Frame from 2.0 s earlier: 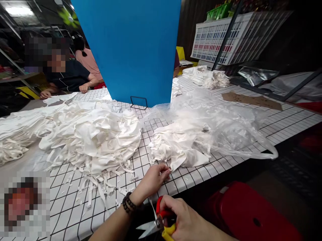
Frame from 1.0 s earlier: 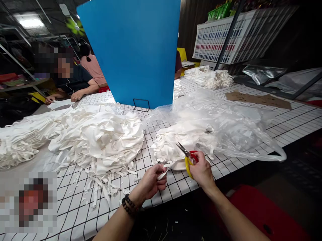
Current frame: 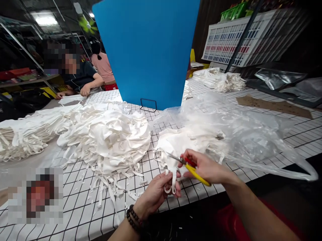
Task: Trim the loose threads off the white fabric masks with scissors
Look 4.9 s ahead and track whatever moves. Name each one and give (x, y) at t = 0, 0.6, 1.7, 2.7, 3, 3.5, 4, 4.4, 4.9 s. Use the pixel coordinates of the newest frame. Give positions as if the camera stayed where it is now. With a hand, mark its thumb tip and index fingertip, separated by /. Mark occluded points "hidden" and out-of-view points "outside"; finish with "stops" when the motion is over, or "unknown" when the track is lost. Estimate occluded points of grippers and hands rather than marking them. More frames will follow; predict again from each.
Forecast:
red and yellow scissors: (187, 166) (181, 167) (193, 172) (198, 183) (198, 185) (198, 186) (197, 167) (209, 165) (211, 165)
white fabric mask: (174, 153) (171, 150) (178, 151) (182, 152) (182, 154) (182, 155) (176, 153) (179, 153) (181, 155)
left hand: (172, 172)/(180, 178) (163, 184)/(164, 184) (183, 176)/(184, 180) (183, 176)/(183, 183) (183, 177)/(184, 186) (182, 178)/(182, 187) (192, 192)/(196, 198) (155, 156)/(158, 148) (153, 163)/(152, 164)
right hand: (183, 174)/(184, 165) (177, 171)/(180, 167) (184, 175)/(191, 166) (197, 193)/(202, 183) (198, 191)/(203, 187) (195, 191)/(205, 190) (187, 172)/(191, 177) (196, 172)/(201, 173) (205, 168)/(216, 163)

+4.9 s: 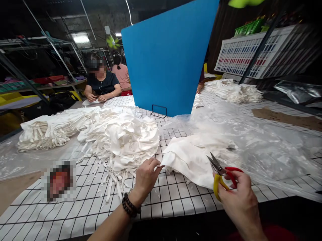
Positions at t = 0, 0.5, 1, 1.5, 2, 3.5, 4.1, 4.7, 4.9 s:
red and yellow scissors: (221, 174) (184, 162) (190, 161) (190, 162) (199, 181) (202, 178) (189, 185) (186, 153) (201, 157)
white fabric mask: (189, 161) (191, 164) (187, 163) (183, 165) (182, 164) (184, 170) (174, 171) (130, 144) (130, 144)
left hand: (160, 165)/(160, 166) (167, 184)/(167, 188) (174, 176)/(176, 175) (181, 177)/(183, 181) (179, 175)/(181, 180) (177, 179)/(179, 184) (174, 173)/(177, 168) (166, 148)/(165, 150) (186, 174)/(183, 171)
right hand: (214, 176)/(226, 173) (173, 166)/(179, 169) (178, 167)/(184, 172) (179, 170)/(188, 167) (193, 191)/(200, 182) (192, 183)/(201, 182) (182, 186)/(185, 178) (184, 159)/(191, 155) (193, 160)/(200, 160)

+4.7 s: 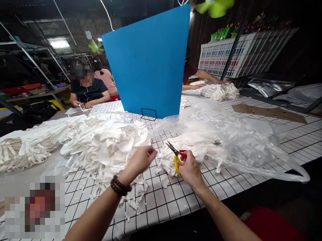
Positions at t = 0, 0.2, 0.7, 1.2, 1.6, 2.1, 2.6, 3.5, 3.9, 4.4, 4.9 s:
red and yellow scissors: (177, 154) (191, 156) (190, 160) (178, 153) (184, 157) (169, 156) (191, 172) (190, 185) (191, 185) (197, 154) (176, 135)
white fabric mask: (171, 159) (176, 159) (176, 161) (171, 161) (167, 158) (165, 164) (171, 157) (172, 160) (173, 160) (174, 162) (169, 165)
left hand: (157, 152)/(156, 154) (178, 175)/(175, 172) (179, 177)/(182, 180) (174, 172)/(180, 173) (173, 167)/(176, 171) (163, 176)/(167, 178) (169, 169)/(172, 172) (175, 178)/(178, 186) (176, 178)/(178, 187) (177, 187)/(180, 197) (169, 200)/(173, 208)
right hand: (175, 160)/(181, 155) (184, 160)/(190, 159) (182, 164)/(188, 165) (177, 163)/(180, 158) (176, 165)/(183, 160) (165, 162)/(167, 154) (183, 175)/(189, 170) (191, 192)/(195, 185) (191, 191)/(196, 185) (188, 160)/(197, 160) (174, 143)/(178, 139)

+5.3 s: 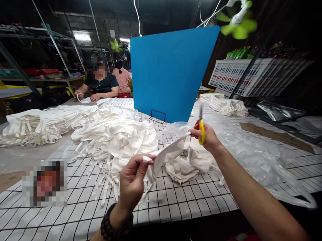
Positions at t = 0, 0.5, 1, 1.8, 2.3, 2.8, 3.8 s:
red and yellow scissors: (201, 125) (204, 169) (183, 188) (182, 181) hidden hidden (188, 195)
white fabric mask: (169, 151) (159, 170) (151, 174) (141, 176) (141, 177) (141, 177) (149, 173)
left hand: (149, 163)/(153, 165) (137, 177)/(138, 179) (171, 199)/(177, 210) (169, 182)/(174, 187) unknown
right hand: (188, 132)/(194, 131) (202, 176)/(206, 171) (186, 184)/(182, 182) (177, 186)/(177, 173) unknown

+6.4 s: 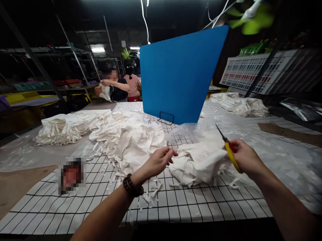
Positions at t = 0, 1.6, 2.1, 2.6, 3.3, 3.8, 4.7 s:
red and yellow scissors: (227, 144) hidden hidden (202, 165) (198, 192) (198, 194) (200, 168)
white fabric mask: (204, 163) hidden hidden (182, 174) (181, 169) (181, 170) (182, 182)
left hand: (176, 152)/(178, 157) (176, 181)/(179, 179) unknown

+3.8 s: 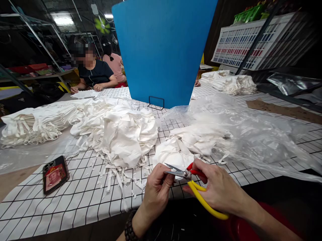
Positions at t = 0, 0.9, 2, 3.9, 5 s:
red and yellow scissors: (189, 176) (191, 150) (170, 182) (187, 156) (183, 168)
white fabric mask: (172, 155) (174, 166) (173, 159) (167, 160) (169, 158)
left hand: (172, 174)/(176, 178) (173, 191)/(174, 199) (161, 161)/(164, 165) (165, 157)/(172, 159) (169, 166)/(174, 172)
right hand: (188, 186)/(197, 178) (187, 157)/(193, 155) (166, 188)/(171, 181) (183, 169)/(188, 157) (179, 176)/(191, 169)

